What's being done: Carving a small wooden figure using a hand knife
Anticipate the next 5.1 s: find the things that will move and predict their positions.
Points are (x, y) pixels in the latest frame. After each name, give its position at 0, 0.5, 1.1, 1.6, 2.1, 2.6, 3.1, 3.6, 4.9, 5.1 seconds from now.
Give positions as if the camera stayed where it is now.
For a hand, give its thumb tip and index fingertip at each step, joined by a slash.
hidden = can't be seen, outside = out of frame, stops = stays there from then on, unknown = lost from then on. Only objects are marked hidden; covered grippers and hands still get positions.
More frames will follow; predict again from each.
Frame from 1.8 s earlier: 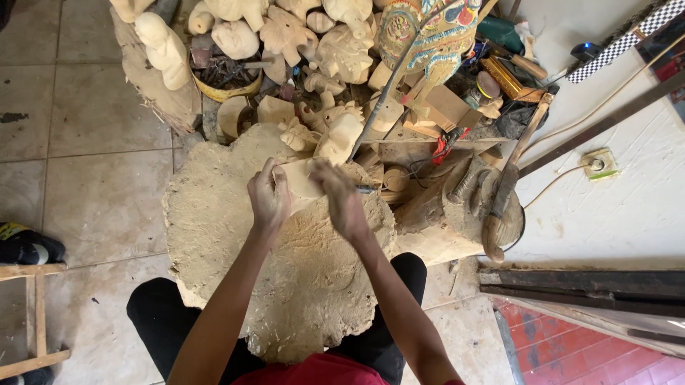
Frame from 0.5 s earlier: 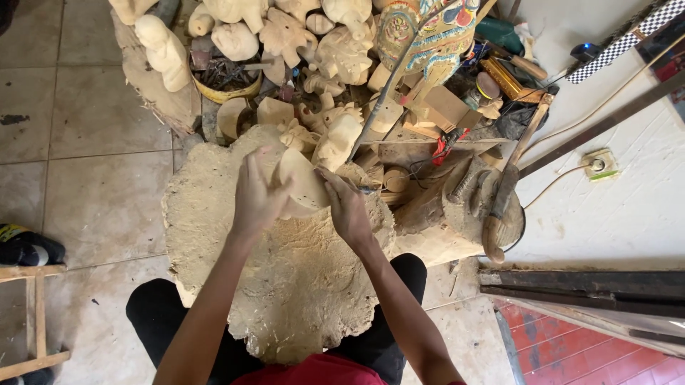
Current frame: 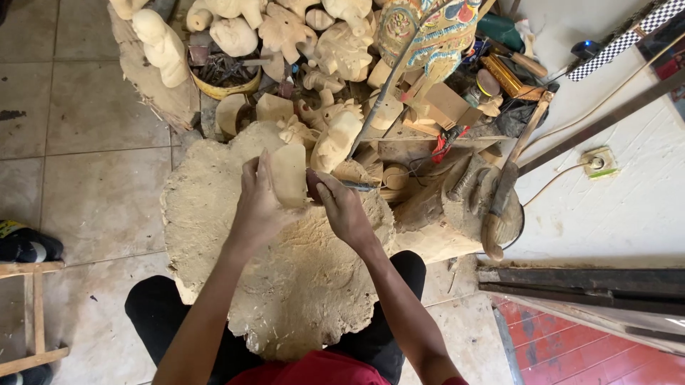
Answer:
small pale wooden figure: (289, 176) (294, 172) (297, 178) (309, 176) (301, 180) (312, 178) (304, 180) (309, 182) (301, 183) (304, 185)
left hand: (315, 211)/(265, 151) (300, 202)/(269, 132) (303, 208)/(279, 122) (310, 211)/(284, 127) (306, 210)/(289, 140) (315, 209)/(294, 160) (314, 205)/(299, 154) (316, 217)/(303, 167) (309, 208)/(298, 163) (316, 211)/(306, 160)
right hand: (317, 186)/(307, 174) (314, 181)/(298, 173) (312, 183)/(295, 179) (309, 186)/(293, 179) (318, 178)/(306, 171) (303, 201)/(290, 194) (323, 194)/(306, 184) (314, 190)/(300, 182) (315, 191)/(300, 184) (327, 184)/(317, 177)

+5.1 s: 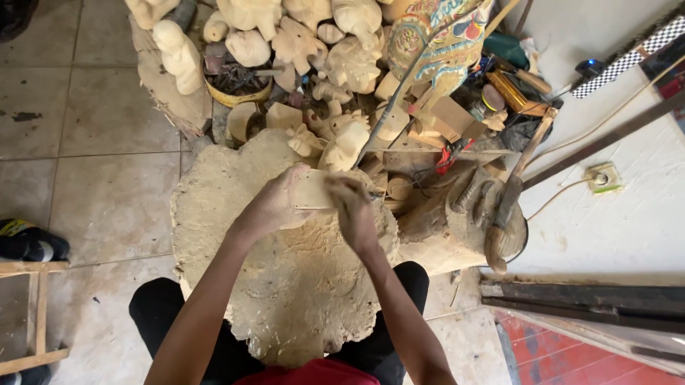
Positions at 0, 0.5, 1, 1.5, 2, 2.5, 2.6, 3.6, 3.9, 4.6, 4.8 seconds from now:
small piece of sandpaper: hidden hidden hidden hidden hidden hidden (290, 193) (330, 174) (328, 173) hidden hidden
right hand: (334, 190)/(324, 183) (328, 203)/(319, 196) (319, 189)/(303, 182) (307, 218)/(290, 212) (316, 205)/(300, 197) (314, 198)/(300, 192) (305, 205)/(287, 201) (331, 191)/(321, 184) (323, 192)/(316, 183) (331, 196)/(323, 192) (329, 198)/(322, 193)

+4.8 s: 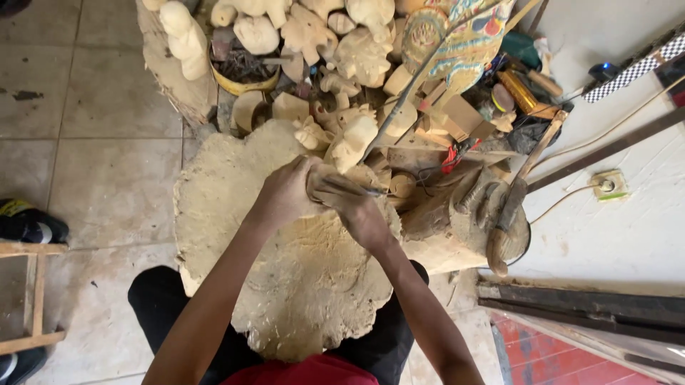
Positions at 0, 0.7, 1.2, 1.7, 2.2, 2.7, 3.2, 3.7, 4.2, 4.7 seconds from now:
small pale wooden figure: (318, 183) (331, 176) (322, 183) (334, 182) (321, 185) (322, 177) (308, 192) (311, 202) stops
small piece of sandpaper: hidden (312, 179) (324, 178) (335, 178) (344, 177) (338, 193) hidden hidden hidden hidden
left hand: (332, 207)/(322, 166) (321, 206)/(317, 155) (330, 208)/(314, 140) (329, 210)/(324, 159) (301, 197)/(317, 139) (333, 192)/(305, 144) (309, 209)/(297, 158) (316, 230)/(302, 178) (313, 231)/(296, 180) (314, 228)/(294, 181)
right hand: (334, 192)/(327, 187) (317, 196)/(306, 191) (328, 187)/(315, 178) (363, 176)/(350, 170) (350, 187)/(341, 173) (346, 194)/(335, 182) (351, 192)/(342, 180) (312, 204)/(304, 192) (316, 201)/(311, 192) (328, 208)/(309, 190)

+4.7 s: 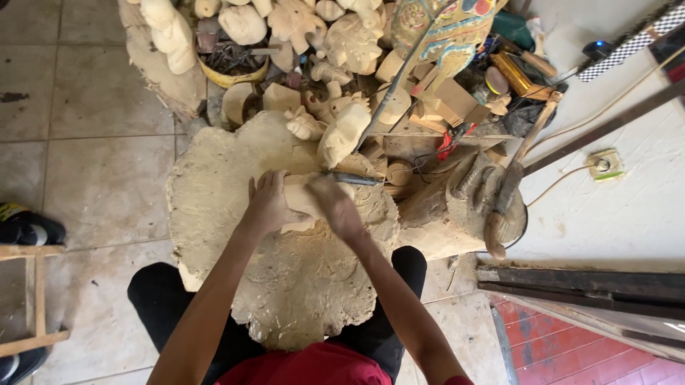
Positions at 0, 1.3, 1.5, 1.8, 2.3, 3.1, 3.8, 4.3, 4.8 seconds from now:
small pale wooden figure: (302, 198) (310, 197) (310, 197) (302, 196) (321, 177) (310, 165) (307, 160) (313, 158) (310, 153)
black rotary carving tool: (352, 179) (356, 177) (356, 179) (354, 179) (356, 171) (344, 159) (352, 163) (349, 163) (344, 167)
left hand: (310, 220)/(287, 173) (328, 223)/(333, 171) (340, 218)/(348, 179) (331, 209)/(340, 180) (323, 193)/(319, 155) (315, 183)/(296, 139) (315, 173)/(292, 136) (321, 175)/(306, 128) (321, 166)/(305, 124)
right hand: (322, 199)/(302, 182) (373, 188)/(370, 179) (354, 187)/(351, 174) (357, 189)/(355, 176) (362, 190)/(360, 175) (348, 189)/(349, 164) (346, 189)/(357, 166) (344, 190)/(352, 164) (336, 186)/(341, 167)

